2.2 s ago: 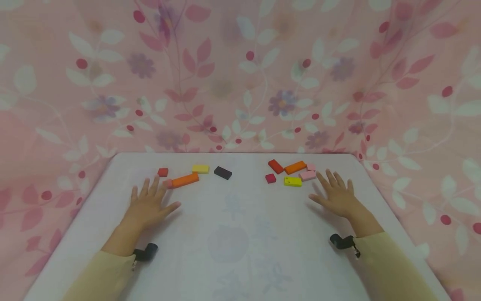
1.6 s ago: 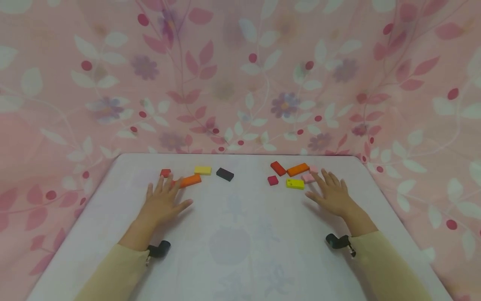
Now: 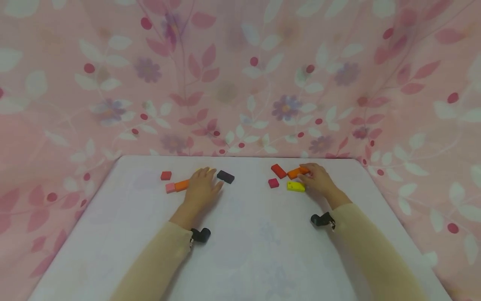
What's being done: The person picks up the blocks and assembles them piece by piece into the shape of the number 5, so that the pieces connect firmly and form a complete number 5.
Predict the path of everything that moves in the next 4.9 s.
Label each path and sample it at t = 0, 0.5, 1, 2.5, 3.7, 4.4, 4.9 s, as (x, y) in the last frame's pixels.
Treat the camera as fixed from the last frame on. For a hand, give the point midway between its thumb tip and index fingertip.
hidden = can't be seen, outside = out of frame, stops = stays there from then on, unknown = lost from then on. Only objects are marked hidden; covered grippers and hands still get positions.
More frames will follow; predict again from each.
long orange block: (298, 172) (298, 171) (298, 172) (299, 173) (275, 175) (253, 174) (248, 173)
left hand: (217, 177) (223, 175) (224, 175) (225, 176) (223, 177) (224, 177) (228, 177)
right hand: (298, 171) (295, 172) (294, 173) (297, 176) (272, 177) (249, 176) (245, 175)

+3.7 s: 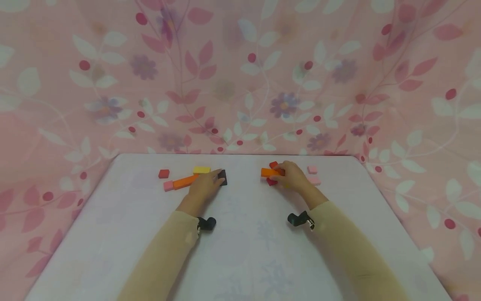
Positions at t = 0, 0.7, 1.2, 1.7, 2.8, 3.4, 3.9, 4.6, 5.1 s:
black rectangular block: (223, 177) (225, 176) (228, 176) (228, 176) (231, 176) stops
long orange block: (273, 173) (251, 172) (246, 171) stops
right hand: (270, 175) (248, 174) (243, 173) (243, 173) (250, 169) stops

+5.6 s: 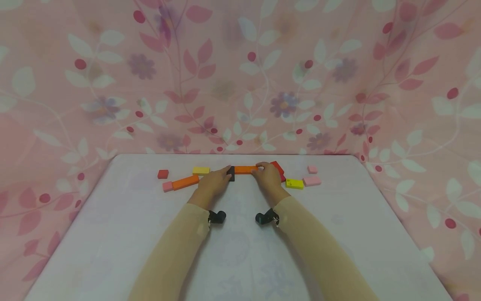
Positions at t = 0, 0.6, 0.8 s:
right hand: (252, 169) (257, 166) (263, 166)

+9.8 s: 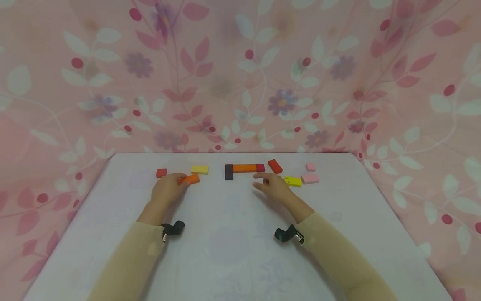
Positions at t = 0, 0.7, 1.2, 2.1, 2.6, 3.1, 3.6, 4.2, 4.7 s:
long orange block: (187, 180) (204, 186) (210, 188) (209, 188) (209, 188) (209, 188) (212, 189) (223, 190) (236, 191)
pale yellow rectangular block: (199, 169) (199, 169) (199, 169) (199, 169) (200, 169) (201, 169) (199, 172) (201, 179) (206, 183)
left hand: (184, 181) (202, 187) (209, 189) (195, 168) (195, 168) (194, 169) (192, 172) (195, 179) (200, 183)
right hand: (251, 182) (243, 185) (240, 186) (229, 185) (221, 185) (217, 186) (220, 188) (231, 190) (244, 189)

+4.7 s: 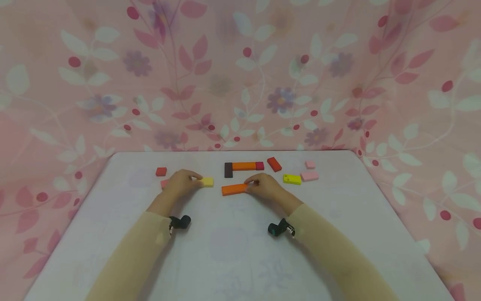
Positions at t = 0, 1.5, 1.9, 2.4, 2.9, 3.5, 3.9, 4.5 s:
long orange block: (235, 189) (249, 187) stops
pale yellow rectangular block: (206, 181) (226, 187) (226, 187) (226, 186) (228, 186) stops
left hand: (200, 181) (220, 186) (216, 182) (218, 186) (222, 183) (225, 185) stops
right hand: (243, 187) (258, 186) stops

